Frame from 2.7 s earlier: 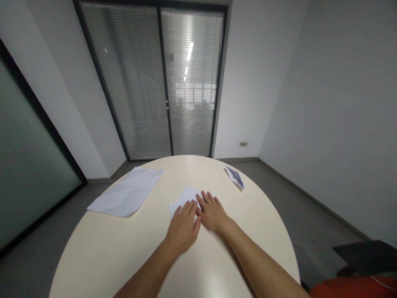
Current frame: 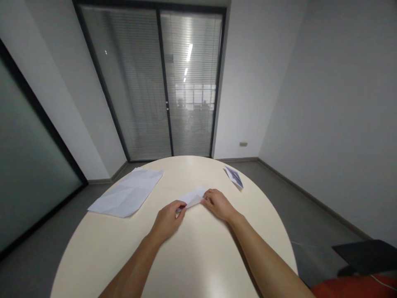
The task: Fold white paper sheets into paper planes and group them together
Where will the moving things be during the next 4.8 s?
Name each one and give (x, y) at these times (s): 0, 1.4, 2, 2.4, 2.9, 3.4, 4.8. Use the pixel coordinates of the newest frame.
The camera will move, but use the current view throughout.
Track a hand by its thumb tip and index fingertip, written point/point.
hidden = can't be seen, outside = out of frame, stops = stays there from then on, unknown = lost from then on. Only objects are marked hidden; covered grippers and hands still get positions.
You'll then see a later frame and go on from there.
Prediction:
left hand: (184, 208)/(187, 207) (174, 202)/(175, 199) (173, 204)/(174, 203) (172, 205)/(172, 205) (172, 211)/(186, 205) (183, 211)/(189, 205) (185, 212)/(186, 202)
right hand: (202, 200)/(203, 202) (207, 194)/(207, 186) (209, 197)/(208, 192) (209, 198)/(208, 193) (209, 198)/(208, 194) (198, 200)/(192, 195) (196, 206)/(198, 192)

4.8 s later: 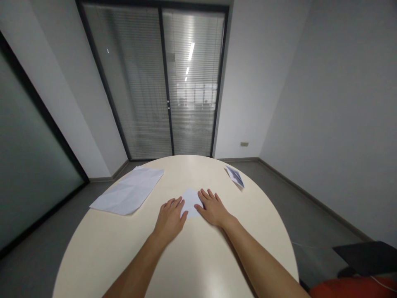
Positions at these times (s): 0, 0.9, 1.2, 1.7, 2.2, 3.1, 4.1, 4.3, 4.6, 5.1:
left hand: (185, 211)/(186, 202) (173, 205)/(170, 199) (173, 205)/(168, 201) (171, 204)/(170, 201) (172, 203)/(175, 201) (176, 208)/(178, 209) (177, 213)/(182, 207) stops

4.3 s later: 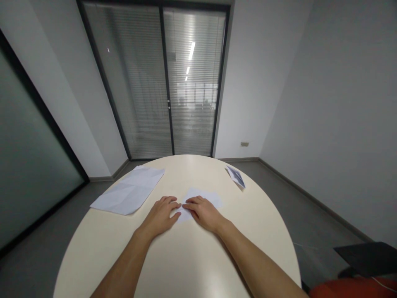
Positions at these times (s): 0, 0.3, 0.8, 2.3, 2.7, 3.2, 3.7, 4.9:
left hand: (178, 212)/(182, 206) (179, 213)/(181, 205) (179, 213)/(182, 205) (177, 211)/(184, 206) (183, 210)/(186, 212) (189, 217)/(188, 211) stops
right hand: (190, 210)/(182, 206) (190, 211)/(182, 209) (192, 211)/(182, 209) (193, 212)/(182, 209) (203, 203)/(197, 202) (214, 196)/(213, 192) (214, 196)/(213, 191) (214, 198)/(210, 197)

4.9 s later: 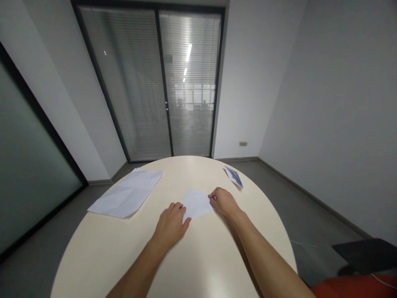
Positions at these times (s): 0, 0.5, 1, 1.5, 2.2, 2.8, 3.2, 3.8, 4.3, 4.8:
left hand: (188, 217)/(186, 213) (188, 218)/(186, 212) (188, 217)/(186, 212) (187, 217)/(185, 212) (189, 218)/(186, 211) (181, 213)/(183, 204) stops
right hand: (213, 199)/(209, 198) (211, 198)/(209, 201) (212, 199)/(210, 202) (213, 199)/(215, 201) (212, 203)/(212, 205) (206, 203)/(206, 203) (205, 203)/(206, 200) (207, 203)/(210, 203) (206, 202)/(207, 199) (204, 210)/(207, 207)

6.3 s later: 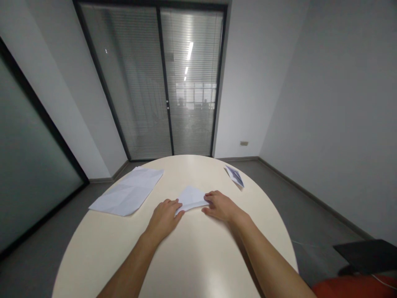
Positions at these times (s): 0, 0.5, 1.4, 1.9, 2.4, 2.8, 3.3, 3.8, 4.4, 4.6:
left hand: (183, 210)/(183, 206) (181, 206)/(180, 204) (173, 203)/(176, 196) (173, 204)/(177, 195) (176, 207)/(183, 206) (185, 210)/(190, 204) (190, 211)/(192, 205) (192, 214)/(193, 206) (185, 205)/(186, 195) (180, 202)/(180, 198)
right hand: (204, 209)/(206, 207) (209, 202)/(205, 198) (210, 197)/(209, 190) (209, 197)/(209, 188) (200, 205)/(193, 203) (191, 214)/(186, 200) (200, 206)/(198, 198) (199, 205)/(194, 203) (200, 200)/(195, 197) (201, 201)/(195, 200)

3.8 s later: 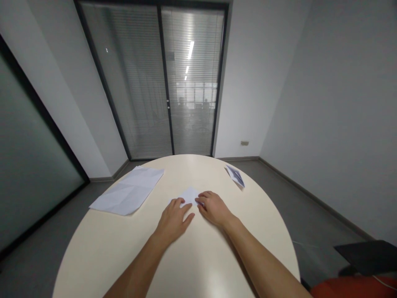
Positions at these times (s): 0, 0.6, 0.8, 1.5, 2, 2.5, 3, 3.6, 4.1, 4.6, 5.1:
left hand: (192, 214)/(193, 206) (185, 205)/(186, 195) (180, 202)/(181, 198) (178, 203)/(179, 204) (179, 207)/(190, 204) (187, 211)/(194, 203) (189, 211)/(193, 205) (191, 211)/(193, 203) (192, 214)/(195, 205) (195, 217)/(195, 204) (194, 218)/(193, 204)
right hand: (199, 205)/(195, 203) (200, 200)/(195, 198) (201, 201)/(195, 200) (202, 202)/(193, 201) (202, 203)/(193, 201) (201, 202)/(194, 203) (202, 204)/(195, 205) (202, 205)/(195, 206) (203, 208)/(200, 210) (216, 207)/(215, 207) (200, 204)/(200, 207)

